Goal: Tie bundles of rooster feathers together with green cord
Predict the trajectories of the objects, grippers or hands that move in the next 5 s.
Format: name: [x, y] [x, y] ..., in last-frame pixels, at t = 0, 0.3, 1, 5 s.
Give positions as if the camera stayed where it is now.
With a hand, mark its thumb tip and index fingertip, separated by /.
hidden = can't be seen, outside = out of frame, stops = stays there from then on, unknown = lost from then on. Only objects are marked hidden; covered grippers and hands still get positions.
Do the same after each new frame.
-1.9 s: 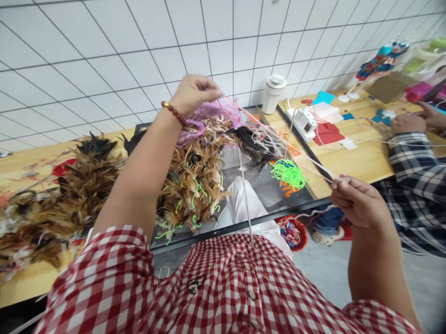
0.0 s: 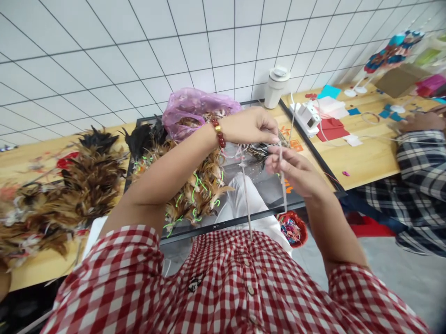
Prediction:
long pale pink-white string: [281, 162] [305, 147] hidden hidden
left hand: [276, 145]/[271, 146] [243, 112]/[232, 120] [275, 159]/[281, 148] [256, 147]/[259, 149]

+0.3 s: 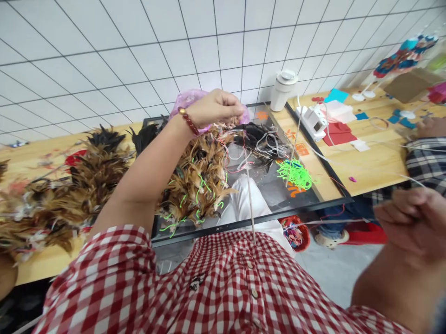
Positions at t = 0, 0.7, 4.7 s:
left hand: [251, 115]/[239, 122] [281, 163]/[287, 151] [262, 149]/[264, 152]

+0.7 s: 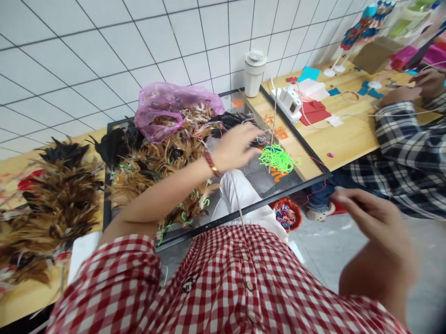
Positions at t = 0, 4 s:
left hand: [259, 151]/[264, 139] [239, 140]/[242, 142]
right hand: [340, 199]/[335, 200] [292, 90]/[292, 101]

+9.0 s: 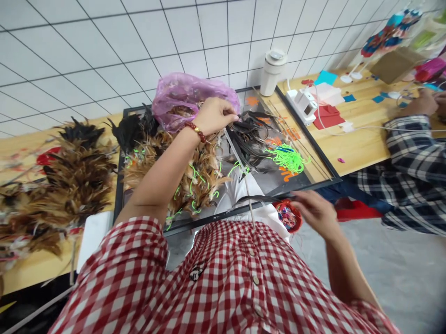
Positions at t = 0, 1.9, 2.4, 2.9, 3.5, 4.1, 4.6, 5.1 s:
bunch of black rooster feathers: hidden [240, 150] [240, 150] [240, 150] [232, 137] [191, 114] [229, 112] hidden
left hand: [238, 118]/[236, 119] [217, 218]/[222, 212] [170, 256]/[169, 260] [186, 259]/[179, 264] [229, 149]/[233, 148] [203, 130]/[208, 137] [219, 139]/[222, 143] unknown
right hand: [277, 202]/[272, 193] [253, 237]/[235, 230] [283, 219]/[286, 223] [254, 164]/[252, 164] [241, 145]/[239, 146] [232, 123]/[231, 123] [232, 125]/[227, 128] [237, 135]/[236, 132]

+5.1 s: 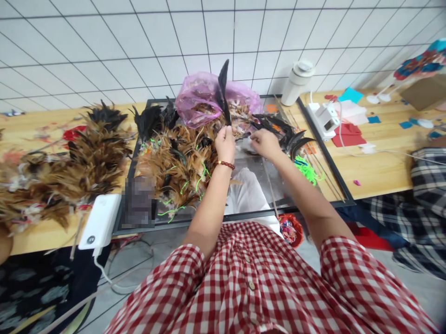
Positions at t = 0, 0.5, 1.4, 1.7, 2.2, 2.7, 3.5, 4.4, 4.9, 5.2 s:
bunch of black rooster feathers: hidden hidden [223, 119] [231, 125] [255, 129] [240, 121] [241, 124] [230, 120] [228, 115] [250, 116]
right hand: [252, 139]/[251, 137] [253, 142]/[248, 142] [262, 146]/[266, 145] [262, 129]/[266, 132] [256, 134]/[258, 130] [265, 149]/[268, 142] [266, 144]/[275, 150] [285, 152]/[284, 152] [266, 137]/[262, 137] [256, 145]/[255, 149]

